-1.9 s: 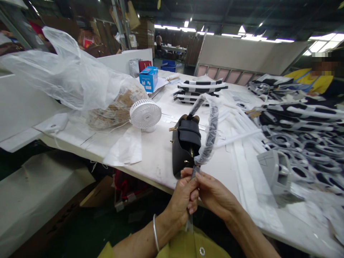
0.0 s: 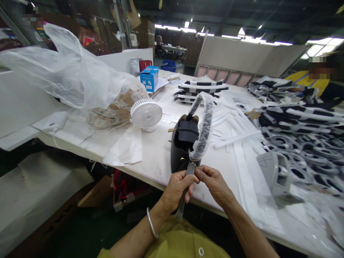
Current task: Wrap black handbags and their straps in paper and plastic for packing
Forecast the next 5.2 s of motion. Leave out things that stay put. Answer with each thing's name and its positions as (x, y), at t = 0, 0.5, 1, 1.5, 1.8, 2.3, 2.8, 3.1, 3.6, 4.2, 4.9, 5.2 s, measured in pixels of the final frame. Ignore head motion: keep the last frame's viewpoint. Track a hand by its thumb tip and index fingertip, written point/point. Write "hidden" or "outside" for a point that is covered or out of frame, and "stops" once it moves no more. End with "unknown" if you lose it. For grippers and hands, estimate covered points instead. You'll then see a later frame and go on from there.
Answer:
black handbag with plastic-wrapped strap: (185, 147) (185, 146) (184, 147) (189, 147) (189, 148) (190, 148) (204, 160) (207, 163) (206, 168) (204, 167) (203, 163) (204, 166)
left hand: (195, 175)/(196, 182) (195, 174)/(194, 184) (201, 190)/(202, 203) (188, 198)/(188, 205) (168, 142)/(177, 134) (177, 141)/(186, 132) (194, 152)/(195, 149) (194, 163)/(203, 143) (203, 152)/(196, 151) (193, 155)/(189, 154) (184, 169)/(187, 155) (178, 165)/(172, 148)
right hand: (196, 170)/(196, 177) (192, 169)/(189, 177) (193, 167)/(188, 172) (206, 161)/(203, 171) (212, 180)/(210, 172) (203, 187)/(203, 173) (236, 181)/(232, 168) (216, 183)/(233, 166) (218, 173)/(225, 159) (227, 168)/(227, 161) (229, 164)/(228, 156) (230, 168)/(228, 159)

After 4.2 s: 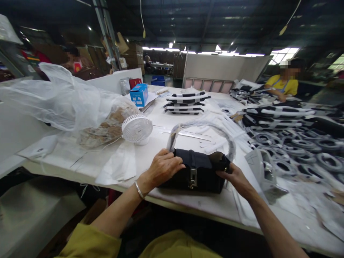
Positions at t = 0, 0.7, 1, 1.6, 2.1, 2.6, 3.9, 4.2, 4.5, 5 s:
black handbag with plastic-wrapped strap: (195, 172) (195, 169) (196, 171) (197, 175) (196, 176) (194, 173) (187, 176) (186, 177) (189, 173) (190, 170)
left hand: (182, 162)/(179, 162) (178, 178)/(178, 162) (170, 174)/(163, 157) (179, 178)/(184, 170) stops
right hand: (217, 170)/(216, 164) (218, 166)/(217, 159) (219, 170)/(218, 162) (197, 198)/(195, 194) (194, 194)/(193, 197) (192, 191)/(192, 198) (230, 192)/(235, 188) (217, 190)/(220, 171) (216, 179)/(215, 171) (219, 165)/(224, 161)

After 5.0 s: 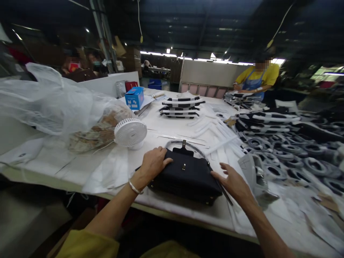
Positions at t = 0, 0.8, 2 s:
left hand: (171, 161)/(166, 156) (178, 179)/(168, 173) (171, 185)/(178, 180)
right hand: (212, 169)/(217, 165) (186, 183)/(193, 180) (197, 192)/(189, 183)

